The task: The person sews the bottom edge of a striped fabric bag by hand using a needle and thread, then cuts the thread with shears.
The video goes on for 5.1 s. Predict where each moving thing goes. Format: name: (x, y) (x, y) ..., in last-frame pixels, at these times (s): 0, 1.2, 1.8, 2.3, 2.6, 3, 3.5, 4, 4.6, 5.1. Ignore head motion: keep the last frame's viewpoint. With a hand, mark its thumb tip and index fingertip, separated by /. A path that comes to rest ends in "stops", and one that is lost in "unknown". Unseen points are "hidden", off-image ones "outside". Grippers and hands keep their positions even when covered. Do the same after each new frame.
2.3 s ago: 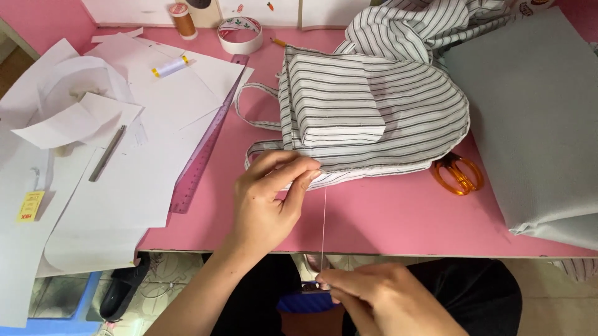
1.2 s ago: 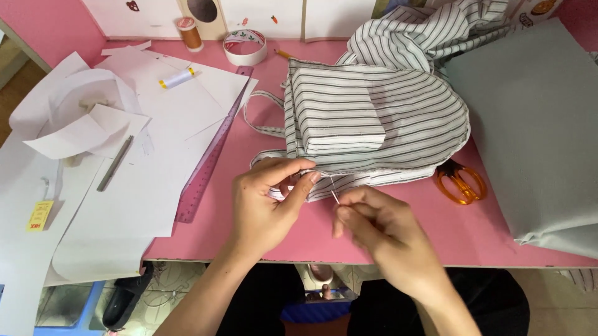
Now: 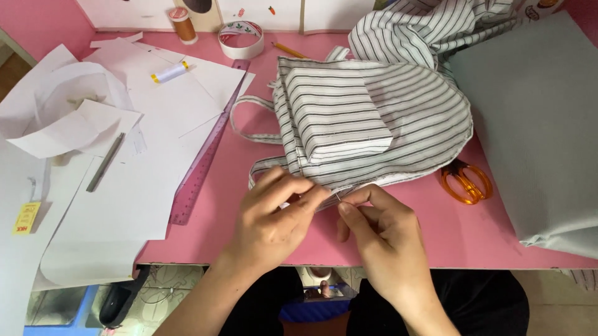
striped fabric bag: (364, 126) (395, 135) (395, 137) (402, 138) (408, 138) (404, 133) (409, 132) (408, 134) (386, 126) (366, 138)
sewing needle with white thread: (338, 198) (359, 243) (363, 241) (362, 241) hidden hidden hidden hidden hidden (349, 213)
left hand: (319, 188)/(326, 189) (356, 253)/(356, 243) (361, 241)/(360, 239) (360, 241)/(359, 238) (351, 238)/(353, 239) (335, 223)/(351, 230) (343, 236)/(354, 237) (341, 232)/(354, 232) (335, 220)/(333, 220) (315, 204)/(324, 195)
right hand: (341, 205)/(335, 218) (365, 244)/(363, 240) (369, 244)/(360, 241) (372, 244)/(359, 238) (368, 246)/(354, 240) (362, 240)/(355, 231) (365, 249)/(354, 239) (359, 237)/(358, 230) (402, 216)/(397, 219) (366, 228)/(356, 223)

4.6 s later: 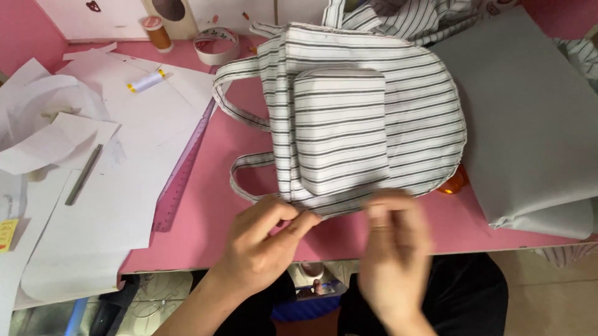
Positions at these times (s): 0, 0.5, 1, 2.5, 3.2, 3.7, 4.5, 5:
striped fabric bag: (355, 121) (337, 134) (336, 132) (334, 136) (337, 135) (337, 135) (339, 133) (345, 133)
sewing needle with white thread: hidden (325, 206) (304, 218) (292, 271) (320, 198) (308, 201) (312, 200) (316, 212)
left hand: (313, 214)/(311, 213) (293, 200)/(300, 190) (291, 197)/(296, 190) (295, 197)/(288, 171) (269, 198)/(235, 232) (293, 194)/(290, 194) (289, 193)/(294, 195) (283, 204)/(306, 205)
right hand: (375, 205)/(370, 209) (342, 219)/(333, 215) (312, 239)/(307, 213) (298, 279)/(297, 285) (325, 214)/(320, 214) (315, 212)/(308, 215) (317, 209)/(311, 220) (320, 216)/(315, 227)

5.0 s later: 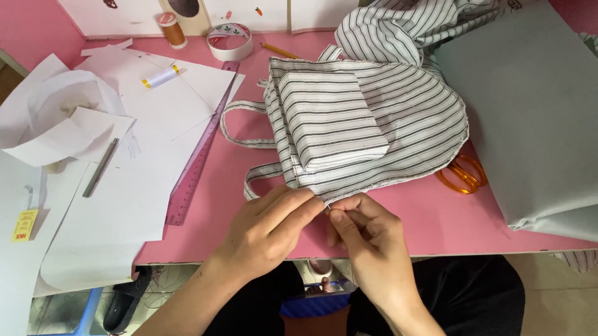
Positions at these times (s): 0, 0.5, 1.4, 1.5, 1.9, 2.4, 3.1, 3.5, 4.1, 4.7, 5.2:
striped fabric bag: (360, 129) (389, 128) (402, 130) (400, 131) (399, 128) (407, 130) (399, 128) (390, 120) (372, 117) (369, 108) (371, 109)
sewing needle with white thread: (328, 208) hidden hidden hidden hidden hidden hidden hidden (348, 188) (365, 198) hidden
left hand: (296, 199)/(319, 201) (356, 244)/(356, 234) (364, 234)/(349, 241) (358, 236)/(357, 233) (353, 231)/(358, 230) (356, 230)/(356, 231) (304, 199)/(314, 186) (338, 238)/(333, 206) (342, 181)/(346, 175) (328, 168)/(333, 165) (317, 168)/(324, 149)
right hand: (332, 212)/(327, 223) (366, 237)/(368, 237) (371, 240)/(358, 242) (368, 240)/(356, 236) (375, 245)/(355, 239) (374, 241)/(362, 254) (360, 234)/(354, 233) (359, 230)/(355, 224) (351, 197)/(339, 203) (347, 207)/(386, 236) (372, 226)/(374, 236)

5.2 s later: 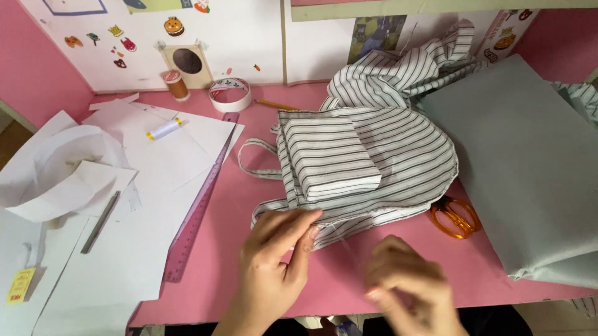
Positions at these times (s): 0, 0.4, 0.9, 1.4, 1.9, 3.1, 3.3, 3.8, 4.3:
striped fabric bag: (360, 170) (358, 174) (339, 167) (342, 168) (344, 168) (343, 166) (344, 164) (343, 165) (342, 168)
left hand: (311, 229)/(316, 211) (305, 228)/(312, 217) (299, 228)/(307, 215) (293, 225)/(302, 208) (301, 229)/(305, 207) (299, 224)/(307, 217) (306, 228)/(309, 215) (306, 221)/(309, 219) (295, 223)/(300, 213)
right hand: (365, 290)/(369, 298) (440, 219)/(426, 226) (395, 227)/(380, 198) (347, 236)/(335, 222) (325, 230)/(323, 217) (321, 225)/(346, 233) (322, 225)/(335, 231) (322, 225)/(339, 234) (440, 201)/(430, 194)

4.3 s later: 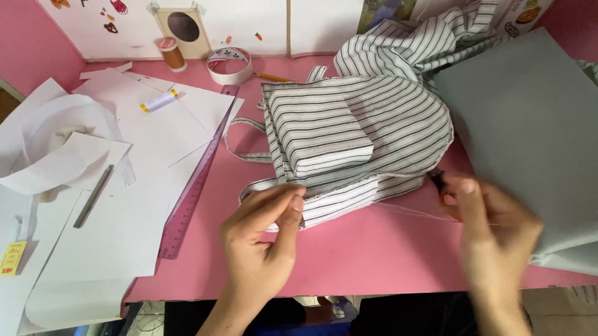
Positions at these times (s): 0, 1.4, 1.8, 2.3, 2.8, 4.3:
striped fabric bag: (350, 145) (346, 156) (342, 155) (342, 155) (339, 155) (331, 153)
orange-handled shears: (441, 184) (541, 231) (394, 239) (372, 245) (371, 257) (377, 278)
left hand: (297, 203)/(303, 192) (279, 209)/(288, 204) (262, 210)/(266, 201) (257, 209)/(261, 200) (278, 206)/(281, 192) (257, 207)/(262, 201)
right hand: (455, 184)/(443, 177) (589, 274)/(577, 236) (429, 272)/(417, 228) (400, 278)/(389, 235) (399, 291)/(385, 247) (401, 307)/(389, 266)

